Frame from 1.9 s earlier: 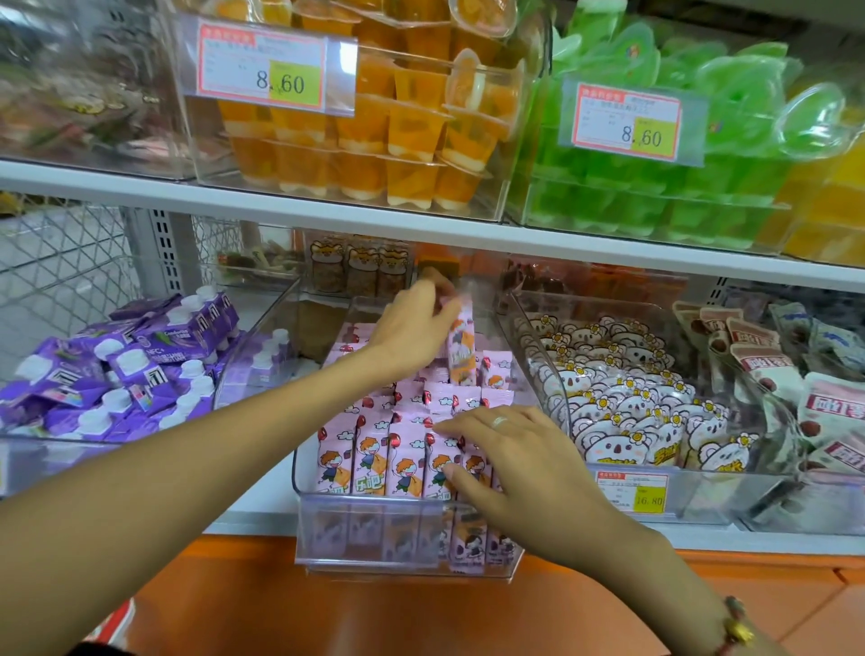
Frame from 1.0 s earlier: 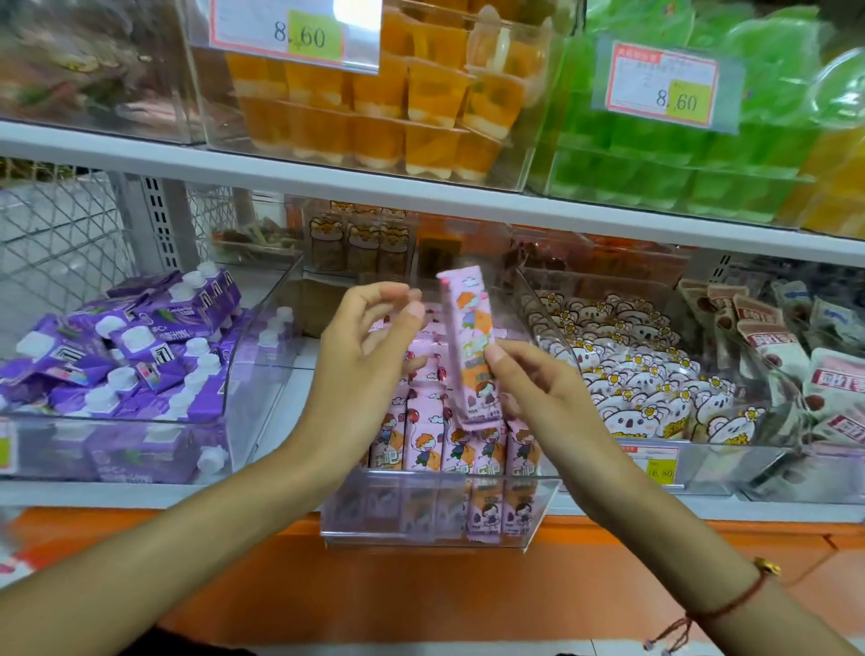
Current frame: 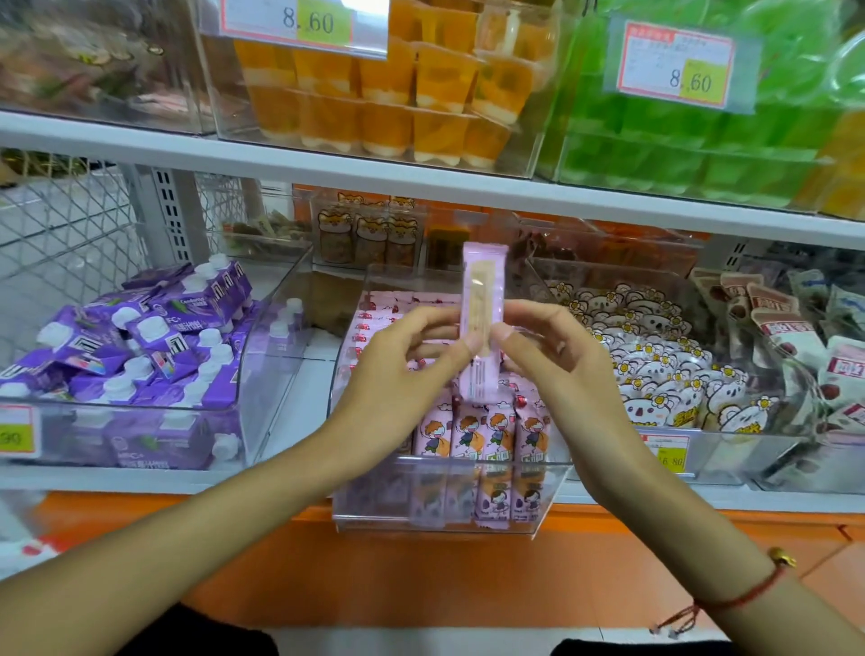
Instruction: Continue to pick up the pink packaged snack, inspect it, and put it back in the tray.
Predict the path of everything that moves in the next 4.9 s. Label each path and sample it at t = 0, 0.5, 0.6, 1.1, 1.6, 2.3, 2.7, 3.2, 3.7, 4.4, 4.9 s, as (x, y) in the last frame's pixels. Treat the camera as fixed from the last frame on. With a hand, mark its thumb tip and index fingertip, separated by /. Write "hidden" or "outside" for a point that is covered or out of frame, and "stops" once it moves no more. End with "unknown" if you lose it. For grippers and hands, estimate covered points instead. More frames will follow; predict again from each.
pink packaged snack bar: (481, 322) (481, 325) (479, 331) (489, 334) (576, 307) (515, 313) (508, 317) (490, 356) hidden hidden hidden
pink packaged snack bar: hidden hidden hidden hidden hidden hidden hidden hidden (486, 360) (473, 333) (495, 340)
left hand: (483, 333)/(485, 308) (475, 351)/(485, 308) (473, 360)/(481, 315) (501, 351)/(495, 313) (521, 347)/(502, 280) (503, 390)/(491, 351) (499, 390)/(488, 350) (479, 364)/(491, 344) (497, 353)/(493, 349) (444, 276)/(450, 269) (499, 379)/(489, 327)
right hand: (492, 331)/(493, 309) (485, 353)/(492, 302) (482, 362)/(485, 316) (509, 322)/(504, 311) (590, 293)/(579, 294) (508, 319)/(522, 287) (510, 325)/(514, 301) (494, 339)/(479, 341) (487, 411)/(478, 387) (523, 316)/(517, 294) (489, 340)/(484, 334)

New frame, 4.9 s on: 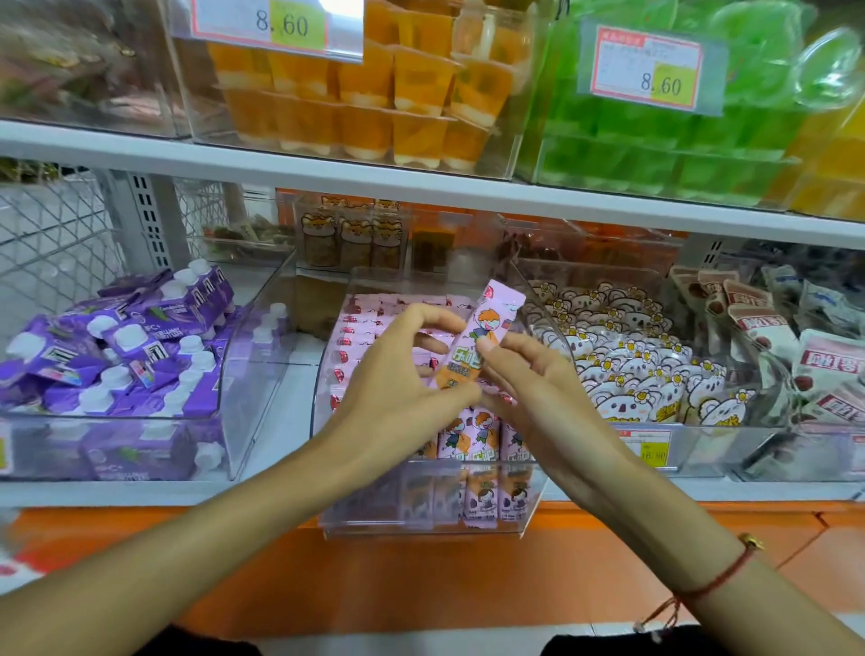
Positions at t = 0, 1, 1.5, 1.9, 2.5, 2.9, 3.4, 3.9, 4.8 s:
pink packaged snack bar: (478, 341) (486, 361) (491, 331) (503, 295) (541, 310) (497, 333) (486, 364) hidden hidden
pink packaged snack bar: hidden hidden hidden hidden hidden hidden hidden (472, 383) (472, 330)
left hand: (482, 380)/(471, 328) (479, 336)/(495, 357) (478, 355)/(487, 308) (457, 296)/(496, 328) (499, 401)/(472, 353) (488, 420)/(483, 367) (478, 411)/(471, 371) (472, 408)/(484, 390) (478, 353)/(472, 324)
right hand: (473, 341)/(468, 335) (499, 325)/(499, 339) (478, 360)/(484, 315) (501, 325)/(496, 269) (551, 289)/(580, 278) (488, 324)/(511, 306) (467, 358)/(459, 343) (472, 357)/(478, 354) (517, 298)/(507, 289)

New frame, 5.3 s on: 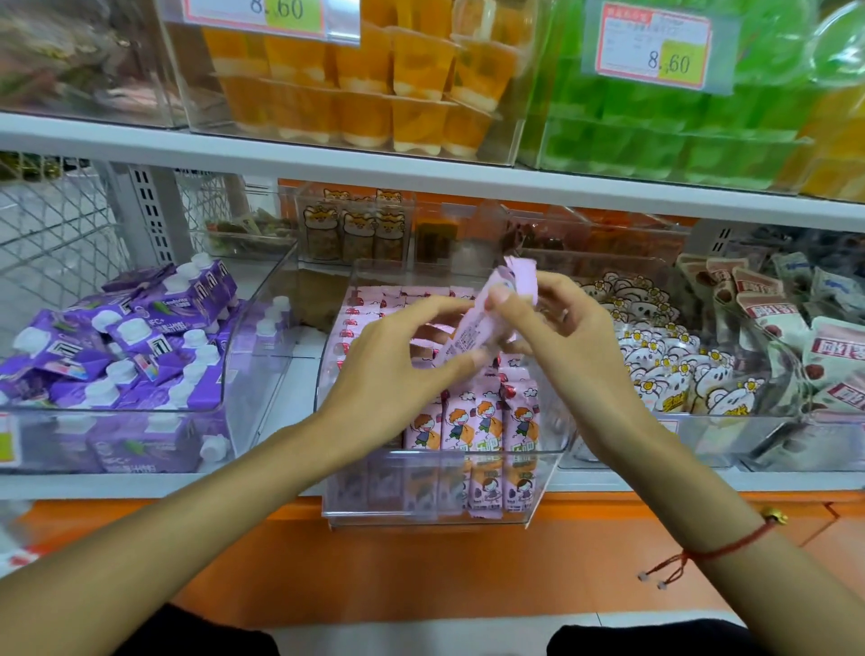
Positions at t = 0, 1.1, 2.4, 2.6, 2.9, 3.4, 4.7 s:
pink packaged snack bar: (487, 319) (496, 314) (507, 333) (491, 357) (488, 374) hidden hidden
pink packaged snack bar: (488, 452) (488, 452) (488, 452) (488, 452) (488, 452) (488, 452) (487, 333)
left hand: (485, 352)/(484, 304) (504, 334)/(498, 282) (490, 419)/(494, 372) (489, 416)/(489, 369) (489, 414)/(486, 368) (477, 394)/(481, 357) (495, 357)/(486, 311)
right hand: (496, 291)/(494, 279) (507, 283)/(513, 299) (502, 321)/(509, 296) (480, 366)/(480, 342) (479, 367)/(464, 362) (471, 386)/(471, 379) (515, 287)/(505, 279)

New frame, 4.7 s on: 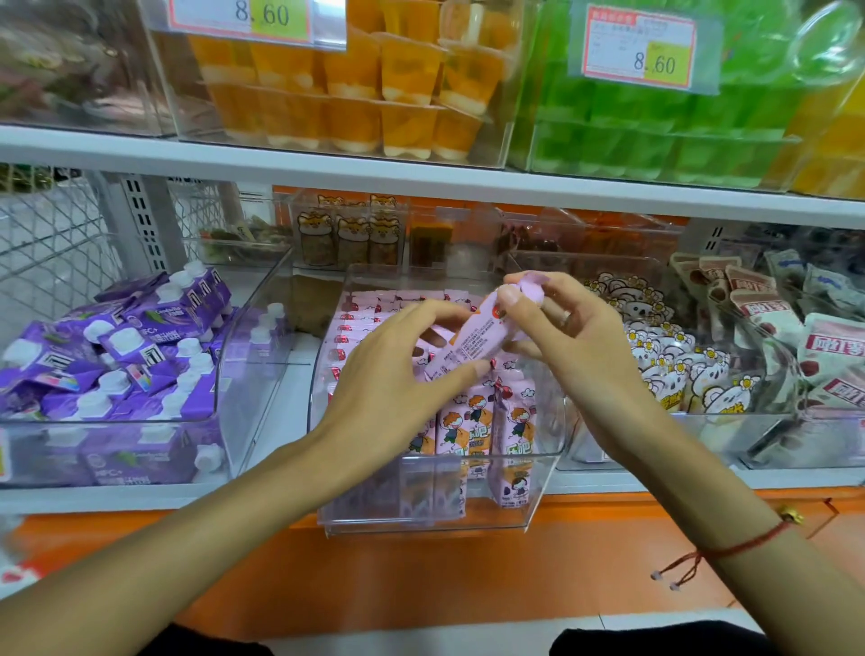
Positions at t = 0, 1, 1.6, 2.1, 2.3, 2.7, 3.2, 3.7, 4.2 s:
pink packaged snack bar: (480, 335) (475, 321) (520, 360) (483, 441) stops
pink packaged snack bar: hidden hidden hidden hidden hidden hidden (470, 303) (466, 254) (457, 313)
left hand: (489, 360)/(479, 314) (471, 354)/(471, 308) (466, 408)/(470, 372) (458, 412)/(463, 377) (455, 388)/(460, 365) (465, 285)/(474, 279) (466, 297)/(471, 293) (443, 224)/(442, 235) (433, 275)/(440, 271)
right hand: (507, 289)/(498, 281) (482, 334)/(487, 285) (531, 332)/(539, 314) (470, 407)/(461, 390) (494, 381)/(476, 378) (540, 364)/(524, 333) (532, 361)/(529, 343) (534, 337)/(539, 320) (450, 327)/(451, 291)

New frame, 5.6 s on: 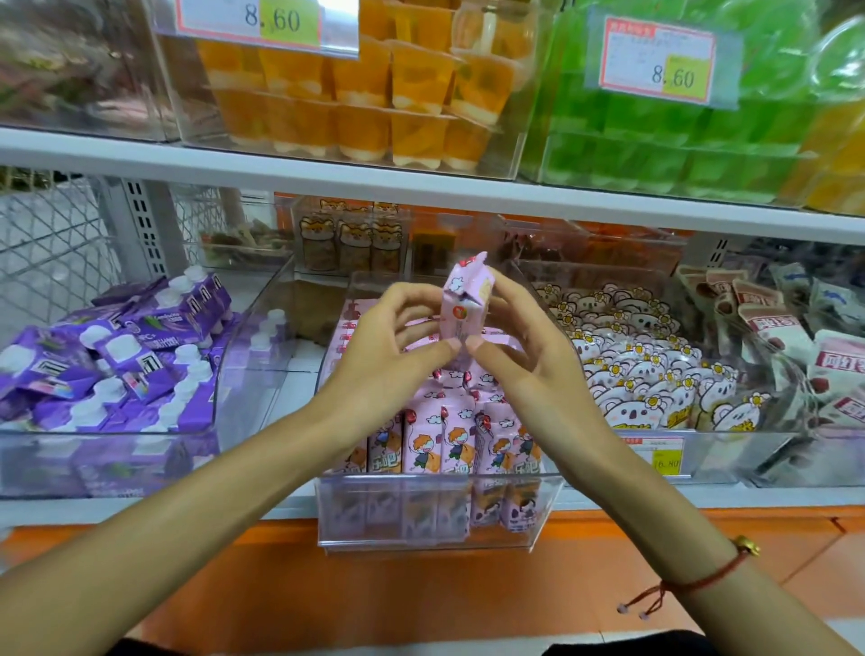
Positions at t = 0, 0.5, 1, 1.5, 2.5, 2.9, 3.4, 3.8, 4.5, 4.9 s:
pink packaged snack bar: (464, 308) (477, 317) (445, 295) (477, 284) hidden hidden hidden hidden hidden hidden
pink packaged snack bar: hidden hidden hidden hidden (484, 319) (484, 274) (464, 338) (475, 343) (466, 358) (465, 335)
left hand: (460, 343)/(454, 295) (474, 322)/(459, 257) (442, 282)/(433, 258) (478, 285)/(478, 262) (488, 309)/(479, 318) (477, 237)/(474, 242) (425, 286)/(442, 273) (495, 387)/(461, 328) (466, 338)/(479, 356) (463, 348)/(461, 324)
right hand: (464, 333)/(466, 263) (475, 341)/(474, 302) (472, 425)/(463, 387) (539, 375)/(525, 337) (541, 394)/(531, 346) (545, 370)/(541, 333) (443, 353)/(442, 310) (457, 335)/(456, 325) (471, 332)/(471, 337) (473, 336)/(466, 303)

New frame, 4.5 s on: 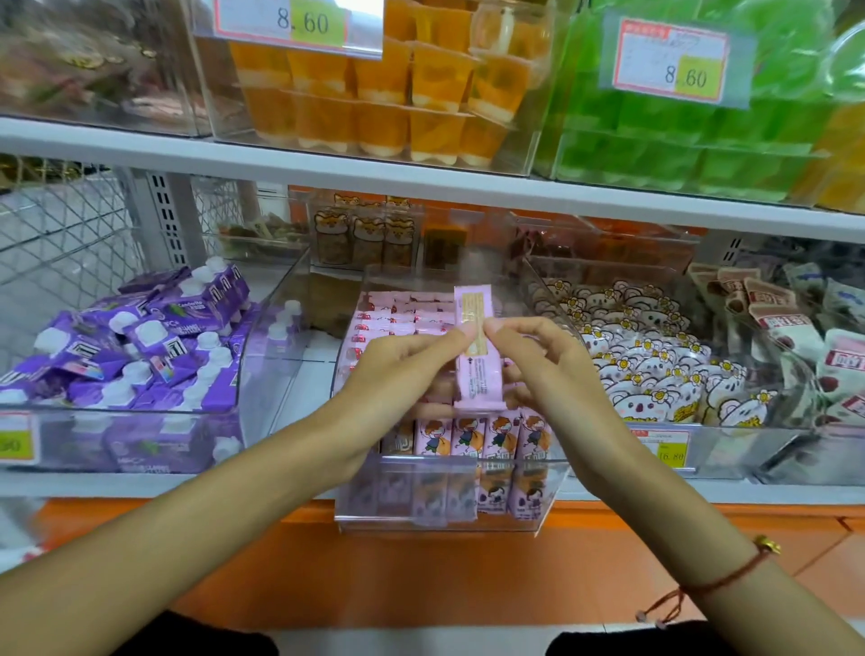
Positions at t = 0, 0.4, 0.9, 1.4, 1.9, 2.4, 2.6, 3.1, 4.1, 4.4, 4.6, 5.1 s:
pink packaged snack bar: (477, 348) (477, 326) (458, 301) (511, 311) (455, 271) (483, 301) (491, 289) hidden hidden hidden hidden hidden
pink packaged snack bar: hidden hidden hidden hidden hidden hidden hidden (497, 308) (476, 320) (487, 341) (489, 328) (470, 316)
left hand: (478, 328)/(490, 347) (475, 337)/(473, 315) (469, 337)/(456, 304) (478, 349)/(470, 291) (448, 290)/(433, 249) (489, 309)/(492, 277) (502, 289)/(493, 260) (509, 308)/(502, 300) (451, 255)/(459, 241) (444, 305)/(452, 273) (493, 374)/(479, 322) (466, 340)/(468, 300)
right hand: (483, 323)/(482, 328) (485, 327)/(478, 295) (465, 355)/(478, 288) (543, 296)/(546, 288) (561, 347)/(561, 315) (555, 366)/(543, 338) (554, 368)/(544, 341) (553, 368)/(545, 341) (525, 337)/(524, 292) (474, 336)/(473, 317) (475, 331)/(477, 317) (483, 332)/(469, 301)

